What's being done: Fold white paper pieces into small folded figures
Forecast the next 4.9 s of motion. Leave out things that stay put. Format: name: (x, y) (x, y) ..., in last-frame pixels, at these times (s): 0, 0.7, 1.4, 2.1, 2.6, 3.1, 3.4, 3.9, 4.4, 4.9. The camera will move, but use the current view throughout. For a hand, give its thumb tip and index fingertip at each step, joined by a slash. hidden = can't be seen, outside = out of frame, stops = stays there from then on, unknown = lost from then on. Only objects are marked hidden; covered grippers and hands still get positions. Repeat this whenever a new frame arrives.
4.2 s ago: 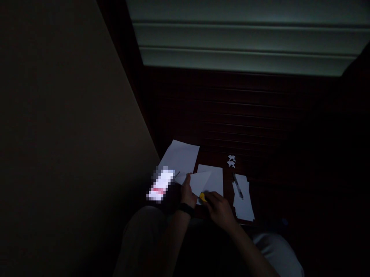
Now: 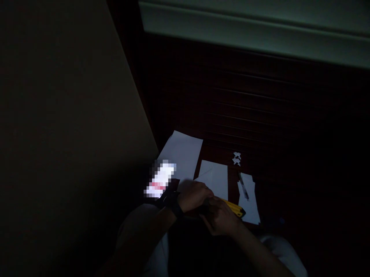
yellow utility knife: (229, 206) (233, 209) (217, 201) (216, 201) (216, 202) (217, 205) (218, 204) (214, 203) stops
left hand: (210, 197)/(212, 201) (207, 180)/(204, 183) (202, 179)/(205, 172) unknown
right hand: (203, 216)/(203, 215) (210, 209)/(208, 209) (220, 207)/(220, 194) (219, 205)/(215, 196) (220, 207)/(215, 197) (223, 211)/(217, 201) (224, 212)/(218, 200) (219, 210)/(215, 199) (220, 211)/(215, 200) (213, 208)/(210, 197)

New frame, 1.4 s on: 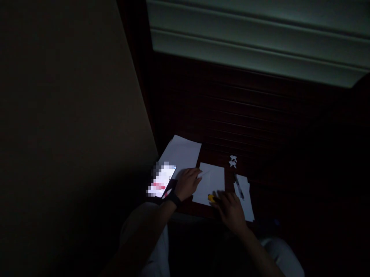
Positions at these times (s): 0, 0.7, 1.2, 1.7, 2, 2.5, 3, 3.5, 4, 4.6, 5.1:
right hand: (218, 204)/(218, 193) (217, 203)/(213, 195) (218, 205)/(213, 196) (220, 209)/(215, 200) (222, 209)/(216, 199) (217, 207)/(213, 198) (217, 209)/(213, 199) (211, 206)/(209, 196) stops

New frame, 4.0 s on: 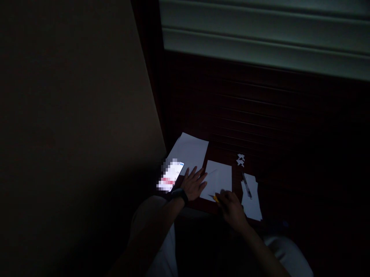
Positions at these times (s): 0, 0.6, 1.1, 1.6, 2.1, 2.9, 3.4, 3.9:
yellow utility knife: (218, 199) (218, 198) (218, 197) (219, 189) (216, 199) (214, 200) (213, 203) (228, 187)
right hand: (221, 202)/(215, 194) (219, 198)/(215, 192) (221, 199)/(217, 192) (223, 193)/(218, 186) (217, 199)/(215, 192) (219, 203)/(215, 195) (220, 209)/(215, 202) (232, 194)/(232, 187)

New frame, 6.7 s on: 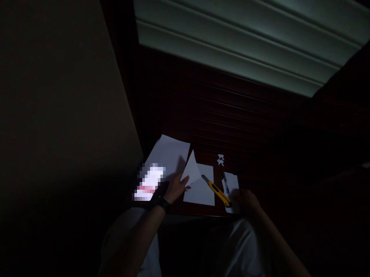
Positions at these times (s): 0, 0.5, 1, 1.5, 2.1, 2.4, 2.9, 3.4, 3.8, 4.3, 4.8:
folded white paper triangle: (192, 170) (192, 170) (192, 170) (192, 169) (193, 169) (196, 170) (199, 164) (205, 163) stops
left hand: (190, 177)/(191, 175) (190, 177)/(191, 176) (190, 177)/(191, 176) (190, 177)/(191, 176) (194, 182)/(193, 177) (196, 182)/(196, 177) (196, 172)/(195, 169) (202, 176)/(198, 153) (200, 176)/(198, 155) (205, 177)/(203, 157) (203, 169)/(203, 159)
right hand: (237, 196)/(238, 196) (223, 182)/(228, 185) (231, 190)/(235, 194) (225, 184)/(233, 182) (224, 180)/(227, 181) (208, 173)/(205, 176) (207, 171)/(206, 178) (209, 168)/(212, 176) (206, 165)/(208, 173) (212, 160)/(206, 167) (213, 160)/(206, 166)

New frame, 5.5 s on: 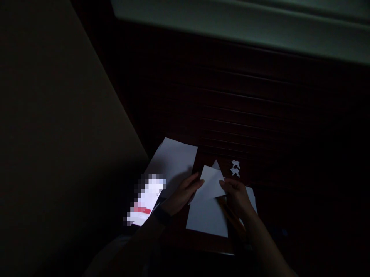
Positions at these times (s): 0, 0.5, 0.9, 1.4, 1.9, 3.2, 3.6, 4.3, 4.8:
folded white paper triangle: (211, 182) (219, 172) (218, 171) (217, 170) (218, 170) (220, 174) (218, 173) (220, 174) (221, 175)
left hand: (203, 181)/(206, 175) (201, 182)/(202, 188) (200, 181)/(203, 186) (200, 181)/(201, 186) (200, 184)/(202, 183) (207, 190)/(204, 195) (209, 194)/(201, 201) (207, 193)/(202, 195) (205, 191)/(203, 194)
right hand: (224, 182)/(220, 183) (235, 177)/(233, 177) (234, 177)/(232, 177) (234, 178)/(232, 176) (235, 177)/(238, 168) (234, 177)/(231, 175) stops

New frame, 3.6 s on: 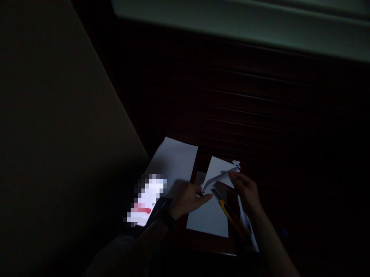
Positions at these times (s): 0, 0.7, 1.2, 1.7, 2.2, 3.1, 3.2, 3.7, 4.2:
folded white paper triangle: (219, 173) (220, 174) (222, 175) (212, 177) (221, 172) (229, 169) (231, 169) (223, 172) (209, 179)
left hand: (210, 194)/(202, 201) (208, 193)/(202, 195) (206, 191)/(203, 194) (203, 182)/(203, 186) (209, 192)/(205, 187) (209, 194)/(204, 188) (209, 194)/(205, 188) (212, 198)/(209, 189) (206, 184)/(208, 185)
right hand: (233, 177)/(231, 174) (234, 178)/(232, 174) (236, 177)/(234, 174) (224, 179)/(219, 184) (219, 181)/(220, 189) (227, 178)/(227, 185) (229, 177)/(230, 184) (223, 180)/(224, 188) (213, 190)/(214, 196)

